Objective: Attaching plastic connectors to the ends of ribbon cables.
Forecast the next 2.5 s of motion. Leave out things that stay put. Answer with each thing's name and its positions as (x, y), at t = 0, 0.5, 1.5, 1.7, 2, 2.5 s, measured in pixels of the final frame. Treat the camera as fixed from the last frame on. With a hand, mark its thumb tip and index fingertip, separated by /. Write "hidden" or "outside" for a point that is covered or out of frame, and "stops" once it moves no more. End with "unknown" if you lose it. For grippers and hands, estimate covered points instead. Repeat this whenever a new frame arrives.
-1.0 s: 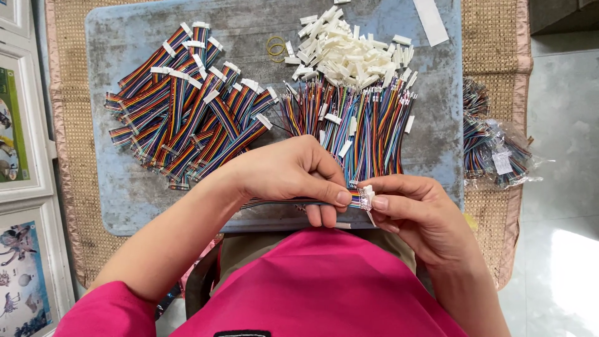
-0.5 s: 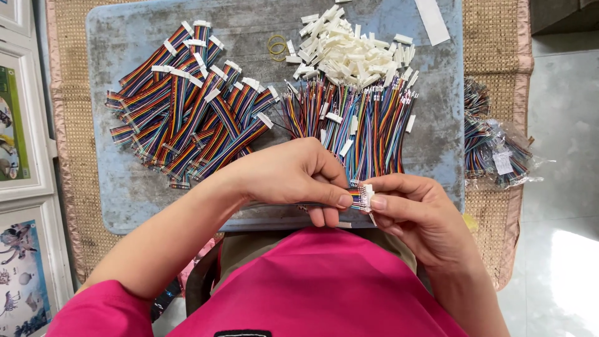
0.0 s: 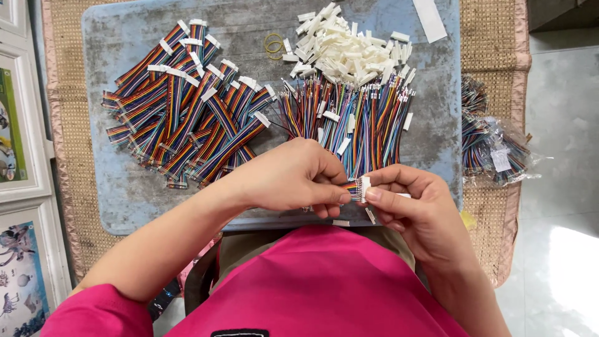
rainbow ribbon cable: (314, 195) (313, 194) (316, 188) (314, 187) (227, 141) (223, 144)
white plastic connector: (365, 188) (357, 193) (353, 187) (351, 183) (252, 104) (249, 104)
left hand: (344, 199)/(349, 204) (343, 198)/(346, 209) (339, 188)/(325, 201) (340, 188)/(331, 204) (258, 123)/(259, 108) (369, 202)/(376, 190)
right hand: (369, 195)/(364, 181) (357, 200)/(357, 186) (351, 190)/(353, 181) (352, 188)/(352, 179) (373, 217)/(384, 202) (353, 219)/(374, 213)

